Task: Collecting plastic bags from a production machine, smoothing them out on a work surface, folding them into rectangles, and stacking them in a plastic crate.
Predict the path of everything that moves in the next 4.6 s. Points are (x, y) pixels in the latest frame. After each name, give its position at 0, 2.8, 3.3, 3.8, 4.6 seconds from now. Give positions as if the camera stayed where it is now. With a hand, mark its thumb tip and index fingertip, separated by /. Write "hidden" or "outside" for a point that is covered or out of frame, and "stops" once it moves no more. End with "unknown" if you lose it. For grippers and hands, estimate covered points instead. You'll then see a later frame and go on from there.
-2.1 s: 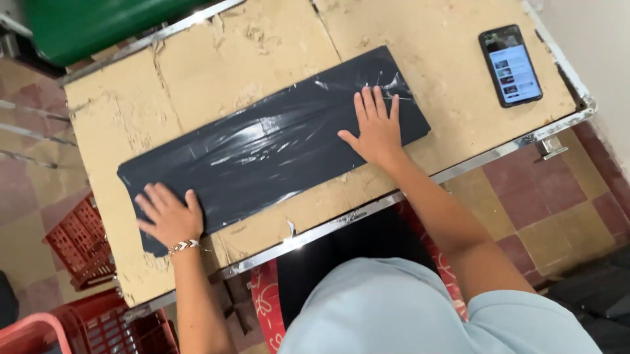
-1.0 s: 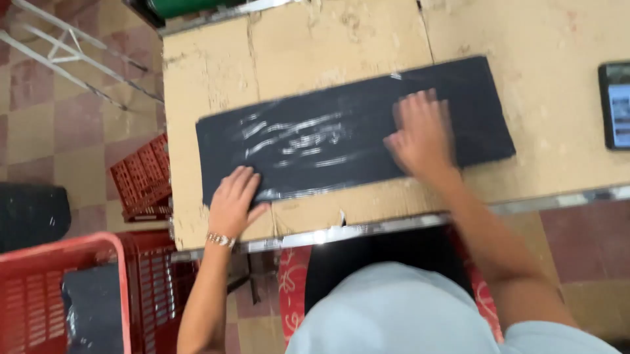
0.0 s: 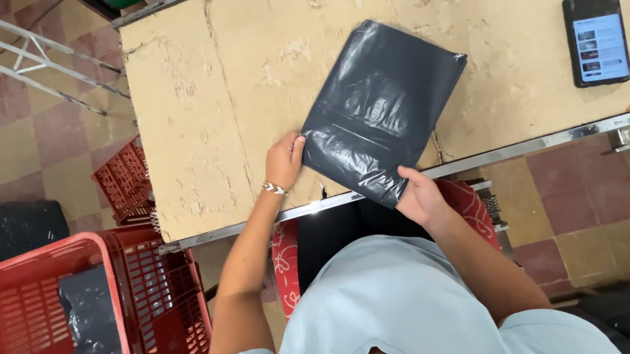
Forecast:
black plastic bag: (382, 110) outside outside outside outside
left hand: (302, 138)/(300, 148) outside outside outside (272, 172)/(270, 176)

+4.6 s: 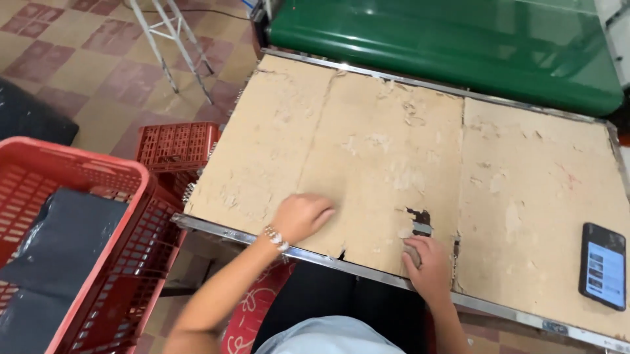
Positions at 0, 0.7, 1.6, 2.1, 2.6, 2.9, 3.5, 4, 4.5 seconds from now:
black plastic bag: hidden hidden hidden hidden (391, 39) (407, 68) (384, 170) (380, 197) (377, 192)
left hand: (330, 210)/(323, 212) (367, 193)/(366, 192) (368, 168)/(365, 168) (382, 86)/(379, 93) (380, 58)/(379, 72) (380, 65)/(380, 68) (344, 205)/(349, 220) (341, 200)/(368, 190) (319, 217)/(338, 178)
right hand: (406, 253)/(406, 242) (407, 249)/(407, 241) (440, 187)/(448, 175) (436, 185)/(446, 175) (438, 184)/(447, 173) (445, 181)/(450, 173) (506, 222)/(504, 210) (507, 248)/(502, 243) (491, 262)/(493, 266)

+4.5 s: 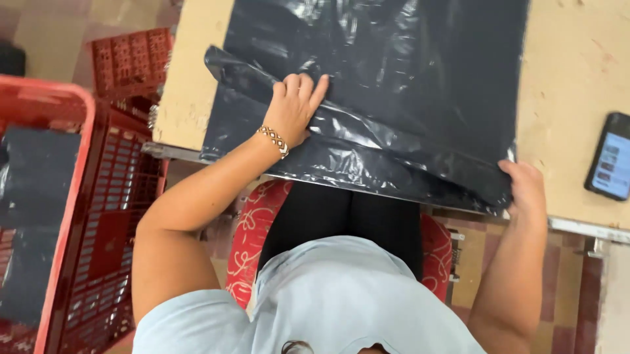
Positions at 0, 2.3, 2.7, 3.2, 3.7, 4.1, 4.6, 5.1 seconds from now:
black plastic bag: (374, 93) (396, 77) (387, 41) (387, 34) (393, 25) (383, 63) (381, 77) (381, 77)
left hand: (308, 129)/(326, 78) outside outside outside (231, 85)/(226, 99) (218, 115)/(215, 125) (348, 176)/(352, 145) (346, 113)/(350, 74)
right hand: (498, 162)/(501, 166) outside outside outside (540, 132)/(536, 143) (525, 175)/(526, 186) (352, 186)/(364, 152) (383, 124)/(399, 88)

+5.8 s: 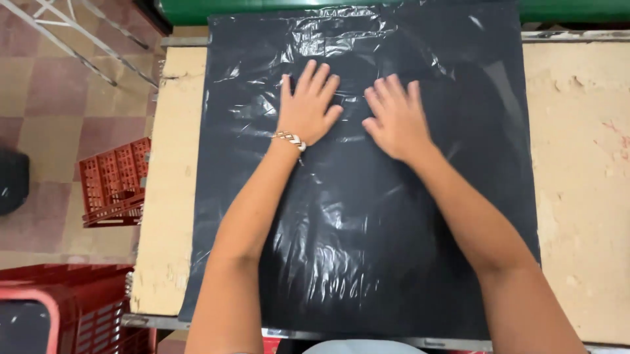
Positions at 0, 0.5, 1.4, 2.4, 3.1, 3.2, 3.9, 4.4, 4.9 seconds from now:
black plastic bag: (364, 162) (374, 160) (376, 195) (375, 206) (380, 188) (384, 204) (375, 254) stops
left hand: (334, 107)/(326, 78) (341, 104)/(330, 71) (259, 133)/(246, 133) (330, 129)/(318, 96) (193, 93)/(185, 92) (176, 123)/(173, 129) (218, 309)/(217, 305) (324, 315)/(316, 268) (344, 226)/(343, 193)
right hand: (376, 114)/(382, 88) (471, 33)/(513, 19) (528, 138)/(522, 143) (366, 144)/(373, 112) unknown

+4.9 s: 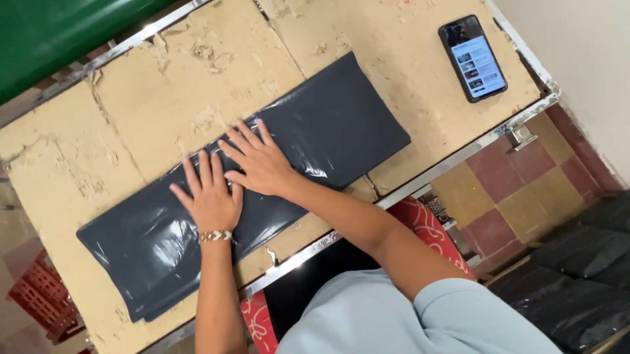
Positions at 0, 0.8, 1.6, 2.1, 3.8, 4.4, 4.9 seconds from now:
black plastic bag: (246, 187) (246, 187) (312, 142) (308, 154) outside outside outside
left hand: (234, 180)/(216, 155) (207, 279)/(196, 269) (227, 190)/(240, 196) (254, 177)/(250, 185) outside outside outside
right hand: (227, 173)/(221, 139) (255, 242)/(236, 204) (352, 181)/(322, 185) (350, 208)/(343, 190) (296, 242)/(289, 234) (306, 234)/(295, 226) (305, 241)/(298, 231)

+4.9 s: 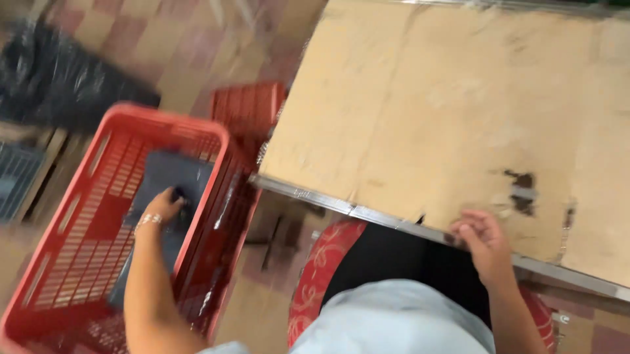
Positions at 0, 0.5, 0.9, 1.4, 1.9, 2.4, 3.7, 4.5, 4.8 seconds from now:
black plastic bag: hidden hidden hidden hidden hidden outside (453, 189) (509, 63) (508, 73)
left hand: (185, 200)/(179, 194) (347, 149)/(357, 112) (488, 141)/(486, 105) (481, 25)/(474, 30) outside outside (277, 205)/(272, 204) (344, 117)/(329, 132) (333, 120)/(326, 131)
right hand: (463, 226)/(463, 216) (528, 146)/(566, 119) (521, 152)/(552, 129) (522, 145)/(552, 128) (525, 143)/(556, 124) (535, 136)/(553, 124) unknown

